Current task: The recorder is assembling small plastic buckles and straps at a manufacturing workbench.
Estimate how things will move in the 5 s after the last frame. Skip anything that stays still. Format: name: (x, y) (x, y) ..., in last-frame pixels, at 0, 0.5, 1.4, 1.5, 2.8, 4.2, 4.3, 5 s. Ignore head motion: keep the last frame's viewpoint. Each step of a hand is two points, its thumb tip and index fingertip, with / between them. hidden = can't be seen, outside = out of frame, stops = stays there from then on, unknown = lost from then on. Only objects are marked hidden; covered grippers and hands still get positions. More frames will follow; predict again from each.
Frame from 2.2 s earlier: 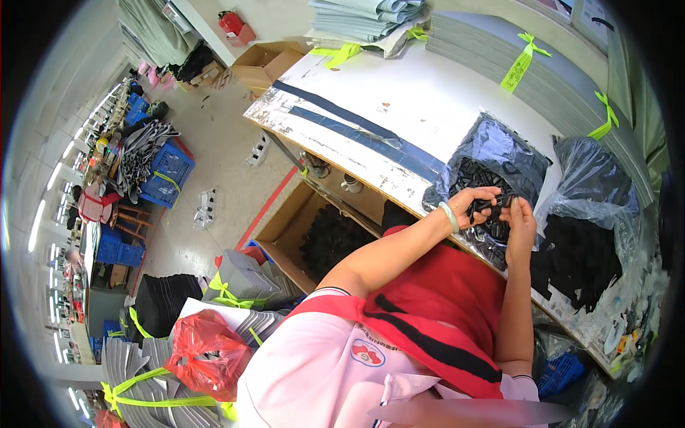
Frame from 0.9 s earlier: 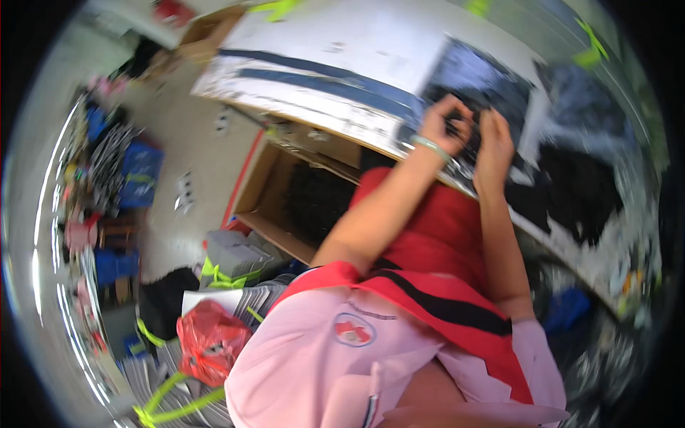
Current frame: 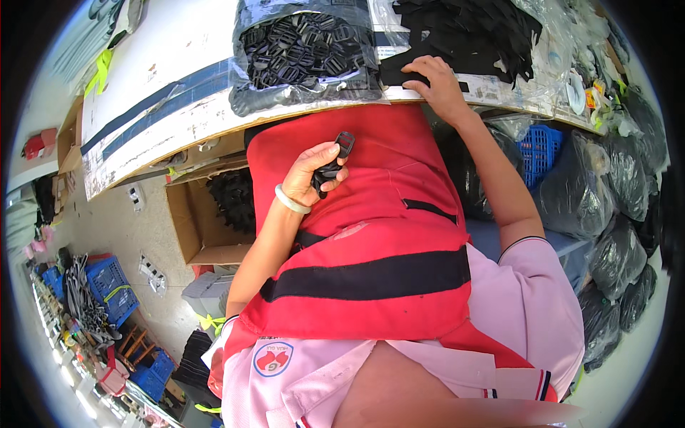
handful of black plastic buckles: (325, 174) (324, 174) (322, 153) (322, 156) (296, 144) (286, 161) (279, 155) (284, 179)
black plastic buckle: (345, 142) (343, 140) (336, 121) (337, 121) (314, 119) (311, 140) (317, 149) (323, 182)
short black webbing strap: hidden hidden (380, 52) (387, 61) (353, 147) (323, 155) (319, 162) (319, 176)
left hand: (332, 146)/(339, 153) (332, 144)/(338, 148) (327, 126)/(333, 129) (328, 129)/(334, 131) (317, 132)/(313, 124) (310, 152)/(311, 141) (309, 159)/(311, 149) (318, 190)/(318, 180)
right hand: (410, 82)/(407, 68) (411, 83)/(408, 70) (397, 54)/(396, 49) (399, 59)/(400, 55) (334, 118)/(332, 128) (328, 127)/(331, 138) (326, 140)/(329, 150) (319, 155)/(322, 149)

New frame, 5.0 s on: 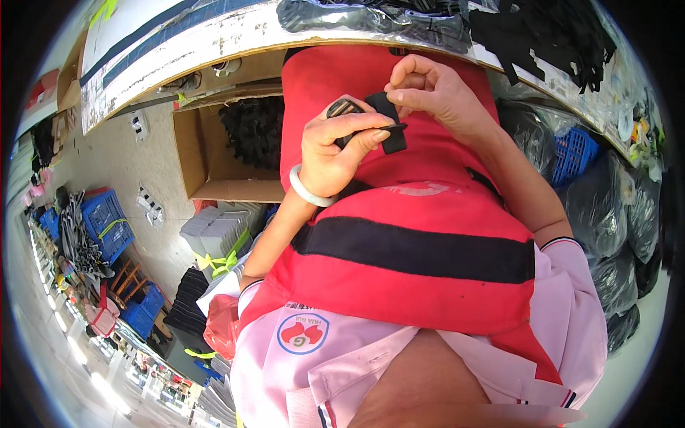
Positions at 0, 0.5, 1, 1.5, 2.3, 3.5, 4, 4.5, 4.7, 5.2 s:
handful of black plastic buckles: (342, 113) (219, 175) (342, 131) (339, 134) (376, 108) (366, 112) (361, 136) (348, 168) (279, 179) (246, 159)
black plastic buckle: (393, 127) (234, 150) hidden hidden hidden hidden hidden hidden hidden hidden
short black webbing strap: (387, 120) (244, 150) hidden hidden hidden hidden hidden hidden hidden hidden
black plastic buckle: hidden hidden (350, 105) (349, 100) (386, 76) (380, 79) (382, 110) (373, 150) (329, 154) hidden
short black webbing strap: hidden hidden hidden hidden (434, 118) (392, 106) (386, 134) (373, 130) (328, 140) hidden
left hand: (383, 135)/(388, 124) (237, 158)/(233, 143) (365, 130)/(333, 80) (341, 101)/(355, 109) (388, 91)/(394, 84) (371, 86)/(372, 79) (373, 117)/(377, 107) (363, 151)/(369, 141) (279, 154)/(285, 159) (225, 138)/(233, 136)
right hand: (393, 95)/(394, 88) (347, 130)/(336, 119) (354, 108)/(353, 107) (473, 44)/(469, 44) (413, 87)/(412, 101) (399, 107)/(409, 120) (395, 103)/(394, 115) (378, 112)/(380, 100) (376, 128)/(371, 123) (304, 148)/(288, 140)

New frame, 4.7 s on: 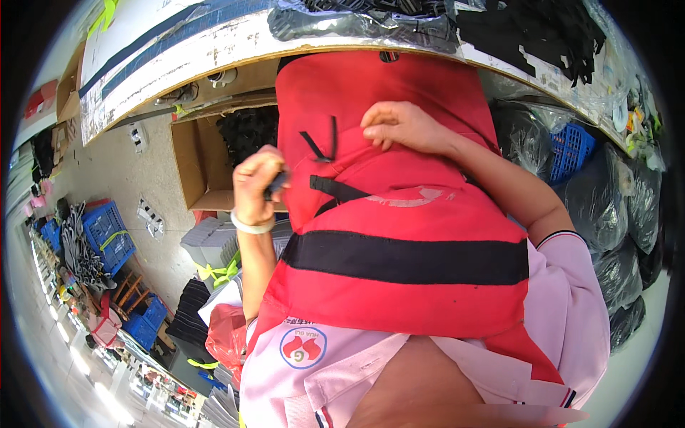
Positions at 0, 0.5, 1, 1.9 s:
handful of black plastic buckles: (275, 185) (242, 167) (274, 157) (324, 126)
black plastic buckle: (390, 57) (390, 57) (383, 64) (339, 91)
left hand: (274, 160)/(281, 166) (222, 147)/(229, 144) (264, 133)/(271, 129) (319, 95)/(336, 100)
right hand: (370, 132)/(365, 127) (300, 155)/(284, 147) (387, 65)/(379, 52) (463, 51)/(461, 52)

